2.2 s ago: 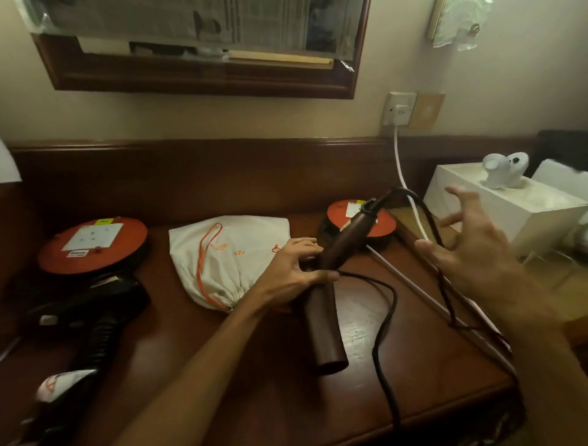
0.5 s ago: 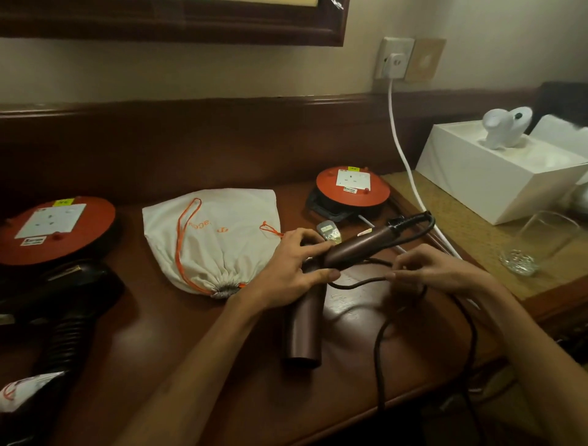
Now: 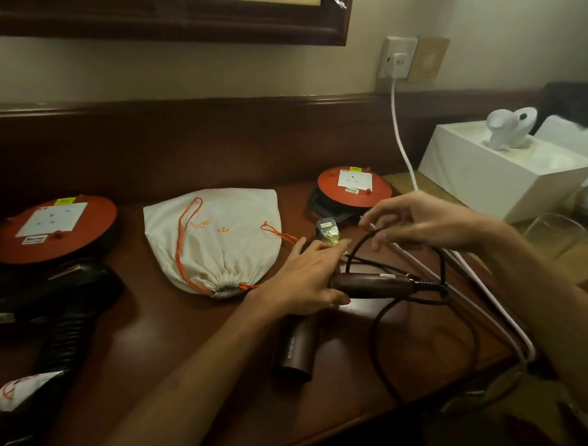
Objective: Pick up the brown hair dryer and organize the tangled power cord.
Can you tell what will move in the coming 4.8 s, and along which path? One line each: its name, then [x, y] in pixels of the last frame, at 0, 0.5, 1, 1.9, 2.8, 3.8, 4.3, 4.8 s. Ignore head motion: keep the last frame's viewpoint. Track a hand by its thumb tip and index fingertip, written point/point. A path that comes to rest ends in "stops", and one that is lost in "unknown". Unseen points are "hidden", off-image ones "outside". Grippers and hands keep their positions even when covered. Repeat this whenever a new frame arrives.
brown hair dryer with cord: [322, 299] [309, 281] [305, 284] [302, 292] [297, 292] [287, 287] [287, 301] [293, 304]
left hand: [350, 297]/[351, 237] [326, 276]/[334, 245] [321, 286]/[332, 255] [333, 289]/[340, 256] [328, 296]/[331, 265] [310, 276]/[317, 252] [325, 295]/[327, 268] [335, 298]/[340, 268]
right hand: [377, 236]/[363, 229] [346, 318]/[350, 324] [349, 291]/[347, 287] [360, 282]/[351, 290] [355, 283]/[356, 289] [346, 319]/[335, 322] [346, 296]/[353, 302] [332, 270]/[344, 287]

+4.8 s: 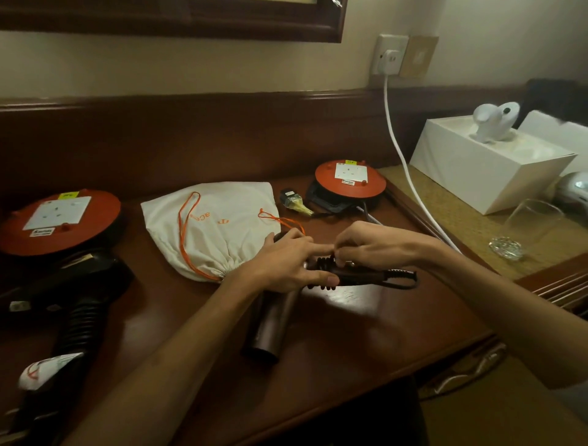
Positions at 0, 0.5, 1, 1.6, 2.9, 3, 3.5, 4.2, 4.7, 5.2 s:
brown hair dryer with cord: [299, 287] [286, 277] [278, 276] [283, 282] [284, 286] [280, 285] [281, 301] [278, 287] [269, 275] [264, 283]
left hand: [338, 279]/[341, 253] [317, 255]/[320, 239] [313, 264]/[312, 242] [326, 275]/[319, 230] [323, 272]/[324, 252] [316, 271]/[318, 248] [330, 285]/[324, 249] [314, 250]/[313, 231] [305, 249]/[302, 234] [304, 274]/[304, 246]
right hand: [334, 253]/[346, 269] [349, 277]/[353, 281] [337, 286]/[326, 283] [313, 246]/[328, 255] [343, 288]/[335, 288] [335, 281]/[332, 281] [317, 257]/[305, 240] [324, 239]/[350, 238] [319, 269]/[309, 261] [325, 273]/[326, 269]

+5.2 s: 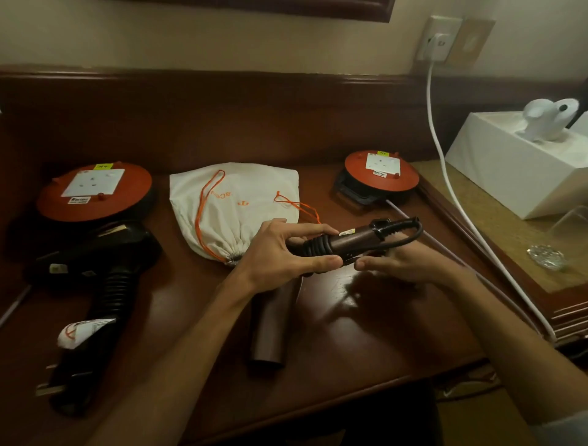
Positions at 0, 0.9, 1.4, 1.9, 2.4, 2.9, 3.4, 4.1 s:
brown hair dryer with cord: [294, 269] [297, 278] [297, 268] [307, 269] [310, 271] [309, 269] [312, 263] [315, 267]
left hand: [335, 263]/[337, 236] [353, 260]/[355, 232] [342, 249]/[336, 224] [349, 247]/[335, 217] [357, 252]/[339, 223] [357, 248]/[334, 217] [349, 232]/[335, 208] [365, 264]/[359, 228]
right hand: [355, 264]/[356, 261] [358, 265]/[359, 270] [366, 271]/[366, 266] [396, 241]/[384, 235] [395, 228]/[381, 235] [393, 227]/[387, 220] [397, 227]/[383, 209] [397, 225]/[402, 209]

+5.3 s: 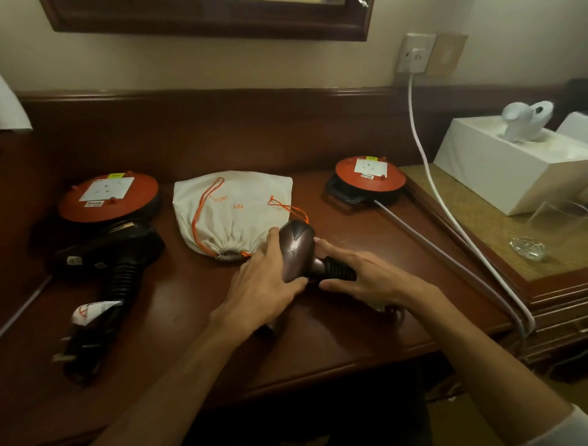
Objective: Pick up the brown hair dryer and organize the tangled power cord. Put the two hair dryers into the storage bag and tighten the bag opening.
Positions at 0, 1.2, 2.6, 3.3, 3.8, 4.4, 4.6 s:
brown hair dryer with cord: [303, 262] [393, 220] stops
white drawstring bag with orange strings: [233, 211] [234, 212] [233, 203] [236, 210] [233, 205] [242, 203] [244, 219]
left hand: [308, 280]/[283, 225] [231, 251]/[223, 239] [208, 241]/[217, 222] [213, 244]/[197, 200] [179, 234]/[168, 207] [163, 222]/[170, 210] [176, 258]/[185, 252]
right hand: [323, 282]/[316, 234] [264, 245]/[265, 242] [256, 220]/[252, 207] [263, 231]/[266, 195] [287, 207]/[288, 194] [308, 194]/[306, 192] [319, 225]/[316, 220]

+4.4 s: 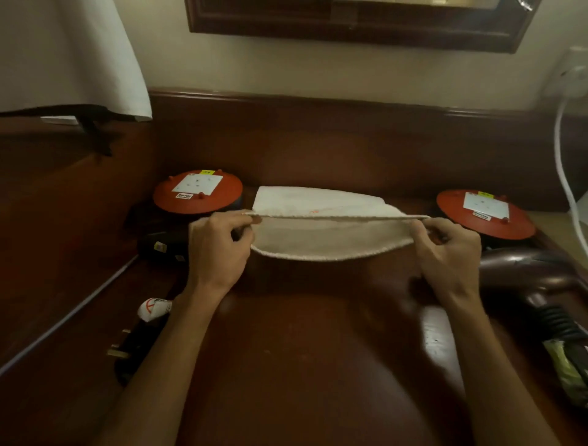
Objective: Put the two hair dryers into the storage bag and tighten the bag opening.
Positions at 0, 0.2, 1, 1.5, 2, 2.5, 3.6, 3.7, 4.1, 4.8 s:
brown hair dryer with cord: [526, 278] [526, 278] [525, 283] [417, 297] [404, 280] [407, 282] [439, 270] hidden hidden hidden
white drawstring bag with orange strings: [329, 221] [328, 240] [333, 257] [339, 253] [351, 275] [368, 288] [376, 265] [369, 263] stops
left hand: [247, 227]/[256, 216] [252, 268]/[263, 265] [381, 272]/[377, 270] [413, 236]/[406, 237] [431, 260]/[427, 255] [431, 222]/[431, 219] [435, 219]/[422, 222] [385, 204]/[379, 217] [339, 262]/[328, 235] [287, 253]/[276, 231]
right hand: [416, 225]/[412, 222] [423, 266]/[419, 259] [525, 315]/[546, 261] [443, 350]/[447, 273] [390, 293]/[388, 267] [375, 224]/[382, 226] [388, 314]/[389, 291] [429, 321]/[413, 316] [384, 240]/[369, 226] [366, 259]/[365, 238]

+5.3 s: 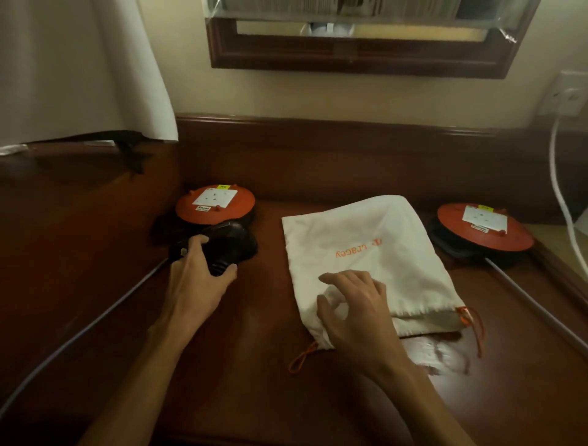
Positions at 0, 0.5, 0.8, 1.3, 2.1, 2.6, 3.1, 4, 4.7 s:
black hair dryer: [216, 253] [399, 230] [471, 275] [390, 289] [359, 259] [361, 295] [353, 304] hidden hidden
white drawstring bag with orange strings: [363, 265] [363, 265] [368, 275] [396, 258] [395, 258] [387, 264] [364, 262] [357, 258] [359, 259]
left hand: [236, 267]/[208, 237] [368, 223]/[369, 211] [357, 284]/[347, 276] [367, 224]/[362, 222] [362, 230]/[363, 223] [374, 275]/[366, 272] [352, 274]/[348, 250] [273, 302]/[270, 288] [212, 290]/[210, 296]
right hand: [318, 295]/[316, 279] [387, 266]/[394, 228] [496, 321]/[464, 283] [403, 321]/[396, 282] [352, 291]/[367, 262] [354, 318]/[355, 290] [408, 290]/[406, 256] [426, 337]/[443, 348] [514, 335]/[528, 367]

